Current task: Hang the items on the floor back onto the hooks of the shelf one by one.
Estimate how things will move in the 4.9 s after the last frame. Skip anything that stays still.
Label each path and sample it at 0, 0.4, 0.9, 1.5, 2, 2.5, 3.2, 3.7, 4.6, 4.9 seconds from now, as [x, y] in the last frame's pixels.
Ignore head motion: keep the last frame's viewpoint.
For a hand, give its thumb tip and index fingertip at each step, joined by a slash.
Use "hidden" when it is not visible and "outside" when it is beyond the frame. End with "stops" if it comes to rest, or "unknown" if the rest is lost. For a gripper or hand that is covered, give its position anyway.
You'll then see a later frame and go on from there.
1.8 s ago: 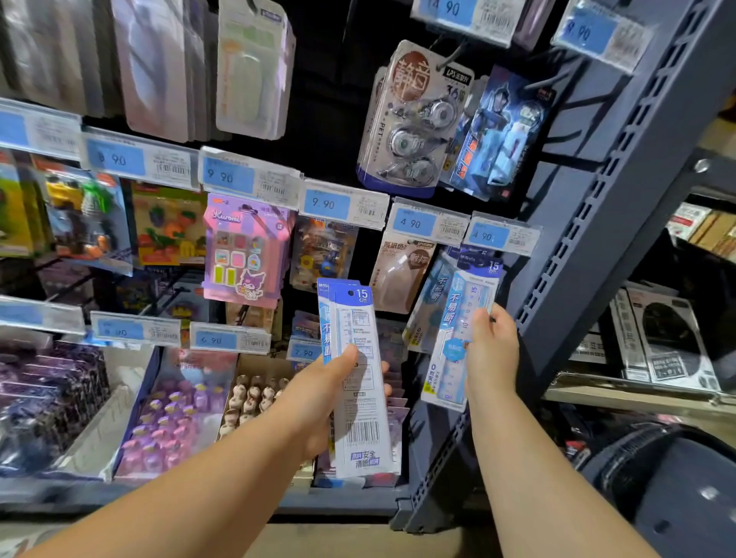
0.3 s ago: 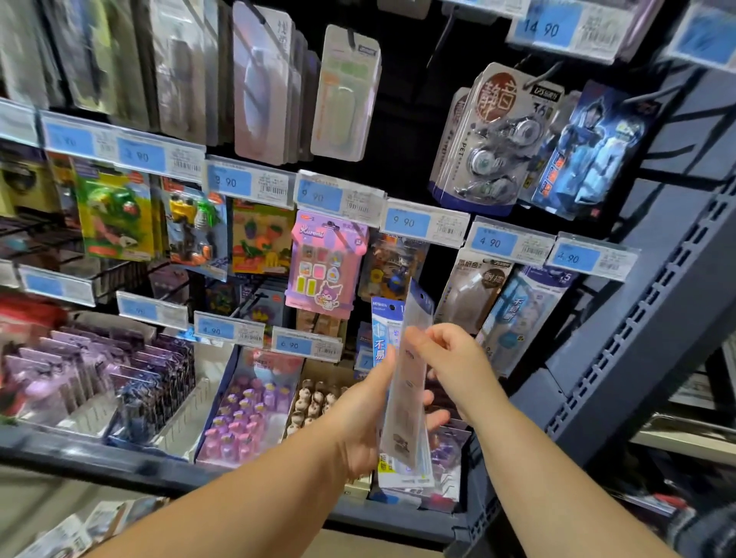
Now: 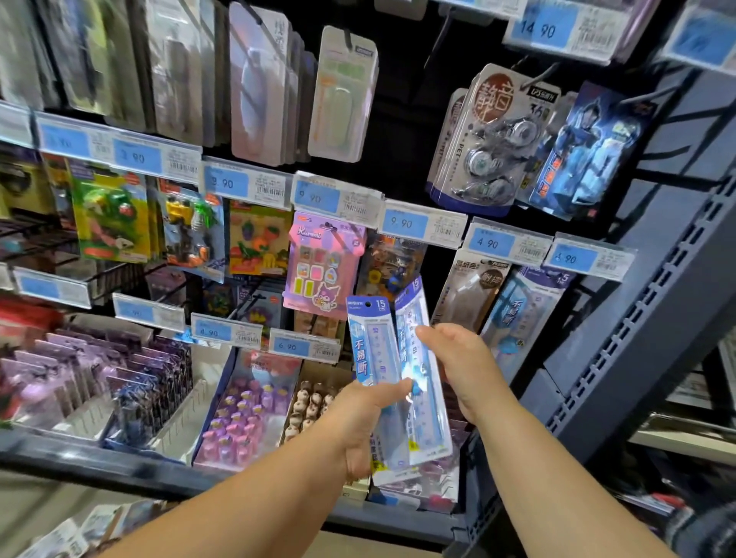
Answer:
blue and white packaged ruler: [423, 370] [442, 356] [535, 353] [537, 349] [533, 345] [530, 307] [530, 307] hidden hidden hidden
blue and white packaged ruler: [379, 385] [381, 378] [419, 388] [428, 386] [424, 382] [429, 372] [524, 358] [531, 352] [513, 330] [513, 330]
left hand: [416, 385]/[416, 376] [413, 376]/[414, 368] [438, 391]/[431, 387] [445, 397]/[447, 385] [441, 387]/[440, 373] [433, 366]/[441, 359] [484, 395]/[491, 393] [507, 389]/[513, 383] [258, 489]/[259, 482] outside
right hand: [410, 323]/[422, 349] [441, 348]/[435, 340] [543, 343]/[535, 326] [546, 336]/[540, 321] [546, 333]/[537, 325] [502, 321]/[508, 325] [534, 342]/[526, 337] [546, 331]/[539, 327] [354, 437]/[360, 438] outside

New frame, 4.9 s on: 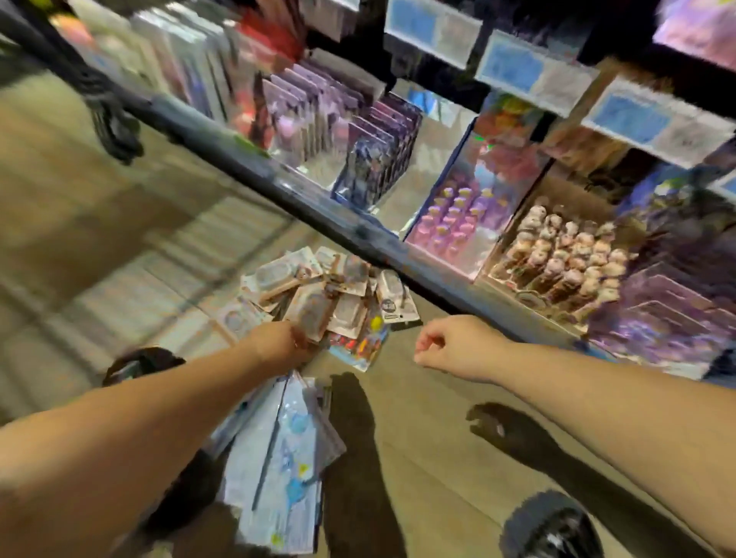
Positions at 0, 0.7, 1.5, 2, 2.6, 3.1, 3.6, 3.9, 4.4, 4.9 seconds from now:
bunch of packaged rulers: [276, 463] [263, 445] [294, 440] [307, 338] [430, 151] hidden hidden hidden hidden hidden
blue and white packaged ruler: hidden [254, 378] [291, 392] [308, 298] [414, 145] [550, 107] outside [677, 124] outside outside
blue and white packaged ruler: hidden hidden hidden hidden hidden hidden hidden hidden [686, 224] outside
left hand: [313, 351]/[303, 349] [238, 415]/[217, 391] [303, 426]/[280, 410] [328, 330]/[306, 307] [441, 144]/[418, 140] [567, 103]/[570, 80] outside [665, 120]/[704, 140] outside outside
right hand: [410, 361]/[420, 359] [287, 435]/[313, 433] [288, 428]/[307, 408] [316, 326]/[327, 309] [428, 154]/[437, 152] [592, 70]/[614, 66] outside [658, 119]/[730, 101] outside outside

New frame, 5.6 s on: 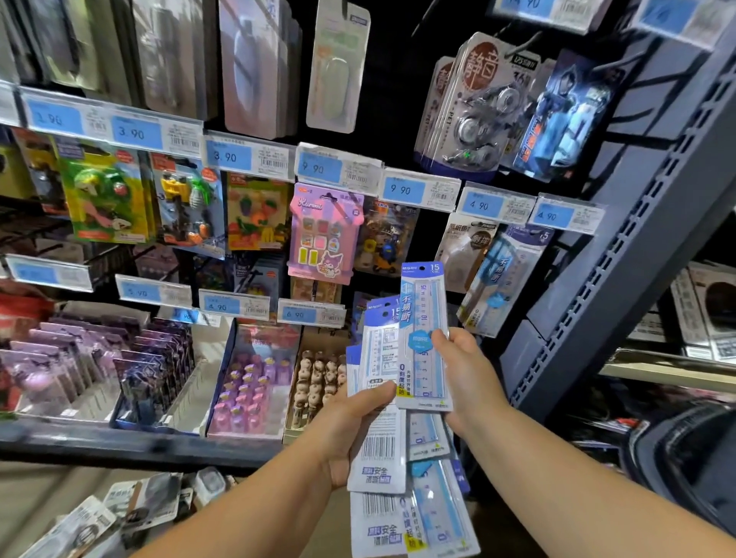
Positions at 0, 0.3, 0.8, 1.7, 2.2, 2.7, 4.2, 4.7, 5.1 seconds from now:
bunch of packaged rulers: [400, 443] [401, 431] [397, 434] [337, 465] [333, 448] [380, 421] [432, 372] [435, 372] [440, 376]
blue and white packaged ruler: [423, 336] [433, 331] [449, 324] [432, 305] [410, 322] [474, 316] [513, 294] [510, 281] [510, 281]
blue and white packaged ruler: [379, 399] [384, 395] [391, 400] [342, 431] [332, 418] [376, 393] [424, 346] [423, 346] [430, 341]
left hand: [402, 398]/[410, 387] [404, 395]/[402, 366] [407, 405]/[405, 373] [354, 436]/[356, 407] [344, 423]/[346, 397] [389, 393]/[388, 370] [443, 345]/[437, 328] [426, 331]/[431, 318] [407, 316]/[442, 325]
right hand: [430, 330]/[426, 336] [440, 327]/[439, 337] [458, 321]/[454, 328] [440, 307]/[441, 314] [415, 324]/[416, 332] [478, 333]/[473, 327] [524, 300]/[529, 305] [428, 320]/[445, 323] [442, 311]/[459, 331]

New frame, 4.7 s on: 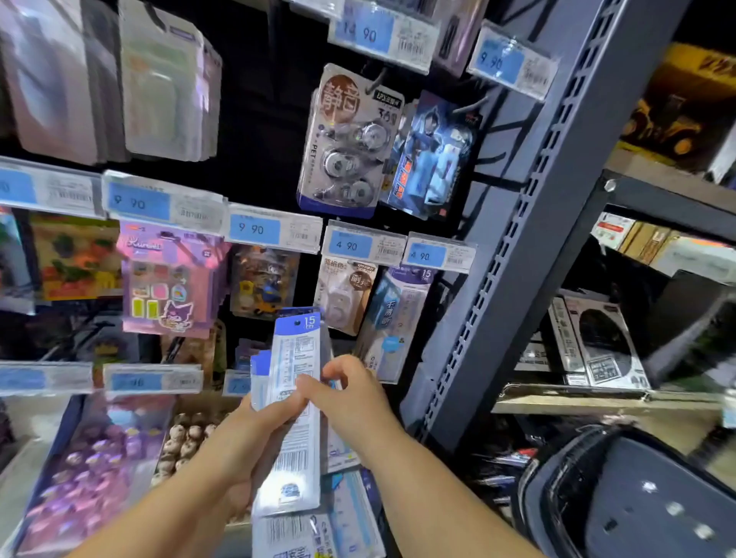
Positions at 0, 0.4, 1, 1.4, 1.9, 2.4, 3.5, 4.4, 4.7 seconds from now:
bunch of packaged rulers: [305, 443] [309, 449] [237, 495] [236, 517] [247, 512] [243, 513] [297, 474] [289, 466] [284, 467]
blue and white packaged ruler: [291, 412] [301, 406] [233, 433] [245, 449] [282, 443] [311, 427] [409, 340] [392, 325] [392, 325]
blue and white packaged ruler: hidden hidden hidden [211, 437] [234, 452] [244, 445] [309, 410] [301, 399] [287, 399]
blue and white packaged ruler: hidden hidden hidden hidden hidden outside [325, 530] [317, 506] [317, 497]
left hand: [298, 391]/[306, 374] [272, 376]/[315, 383] [210, 429]/[231, 423] [228, 446]/[240, 426] [248, 462]/[255, 445] [251, 460]/[254, 437] [312, 422]/[313, 395] [299, 414]/[303, 383] [292, 402]/[292, 377]
right hand: [294, 380]/[317, 381] [315, 366]/[330, 391] [259, 392]/[270, 364] [216, 412]/[267, 404] [259, 401]/[274, 406] [314, 380]/[301, 385] [427, 325]/[417, 322] [301, 347]/[322, 359] [273, 372]/[292, 386]

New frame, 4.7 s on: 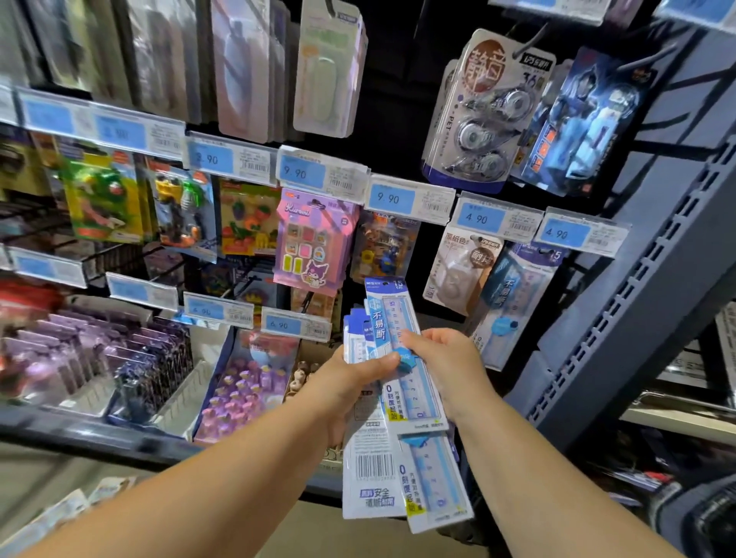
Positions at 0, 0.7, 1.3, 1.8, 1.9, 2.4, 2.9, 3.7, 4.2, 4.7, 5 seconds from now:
bunch of packaged rulers: [397, 416] [371, 415] [408, 416] [412, 417] [411, 416] [411, 412] [403, 411] [390, 423] [385, 421] [398, 420] [410, 416]
blue and white packaged ruler: [406, 356] [418, 342] [539, 338] [538, 324] [534, 323] [523, 322] [519, 296] [519, 296] [519, 296] hidden hidden
blue and white packaged ruler: hidden [377, 356] [426, 357] [434, 362] [434, 360] [435, 357] [424, 352] [413, 341] [454, 323] [528, 339] [543, 331]
blue and white packaged ruler: [425, 449] [392, 447] [422, 454] [426, 455] [426, 454] [426, 451] [421, 444] [421, 441] [406, 426] [418, 428] [432, 424]
left hand: [408, 360]/[405, 339] [370, 374]/[369, 357] [413, 376]/[410, 356] [421, 381]/[415, 360] [421, 380]/[415, 359] [422, 375]/[413, 354] [412, 370]/[409, 348] [390, 369]/[398, 352] [379, 367]/[374, 357] [394, 367]/[390, 356] [410, 362]/[406, 350]
right hand: [390, 332]/[405, 348] [423, 323]/[416, 330] [539, 329]/[530, 321] [546, 314]/[536, 304] [546, 309]/[535, 302] [539, 311]/[526, 306] [425, 312]/[443, 337] [417, 318]/[411, 324] [462, 309]/[456, 316] [540, 332]/[539, 333] [560, 318]/[555, 320]

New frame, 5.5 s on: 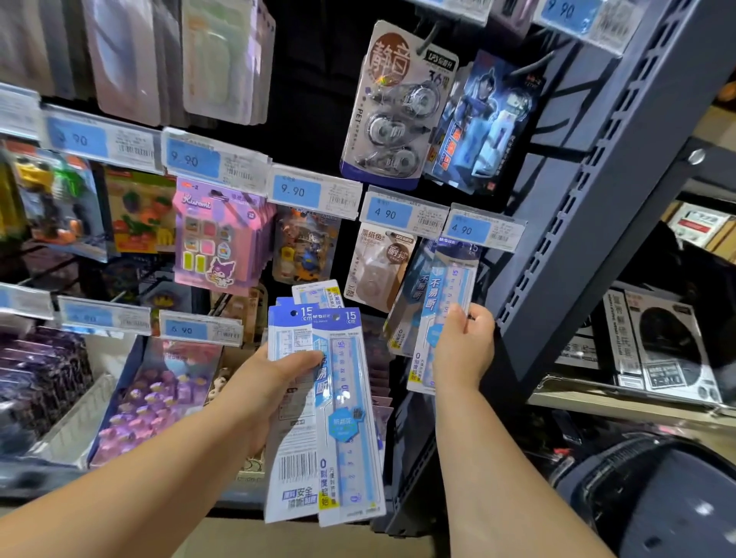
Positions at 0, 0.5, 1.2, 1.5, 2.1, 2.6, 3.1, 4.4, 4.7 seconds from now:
bunch of packaged rulers: [322, 408] [321, 403] [312, 395] [314, 395] [310, 389] [310, 399] [301, 394] [311, 409] [334, 401]
blue and white packaged ruler: [443, 319] [436, 317] [410, 293] [410, 293] [410, 293] [410, 293] [410, 293] [410, 293] hidden
blue and white packaged ruler: [346, 415] [344, 410] [346, 397] [354, 394] [360, 386] [353, 390] [352, 385] [395, 356] [433, 346]
left hand: [321, 354]/[320, 344] [319, 349]/[317, 339] [312, 344]/[317, 329] [313, 344]/[316, 330] [307, 339]/[308, 329] [301, 340]/[322, 344] [302, 336]/[319, 343] [310, 351]/[322, 350] [341, 345]/[348, 347]
right hand: [464, 306]/[460, 308] [458, 307]/[454, 309] [326, 354]/[328, 349] [341, 342]/[352, 352] [358, 323]/[353, 339] [324, 328]/[348, 358] [333, 330]/[330, 349] [407, 312]/[393, 313] [450, 310]/[439, 304]

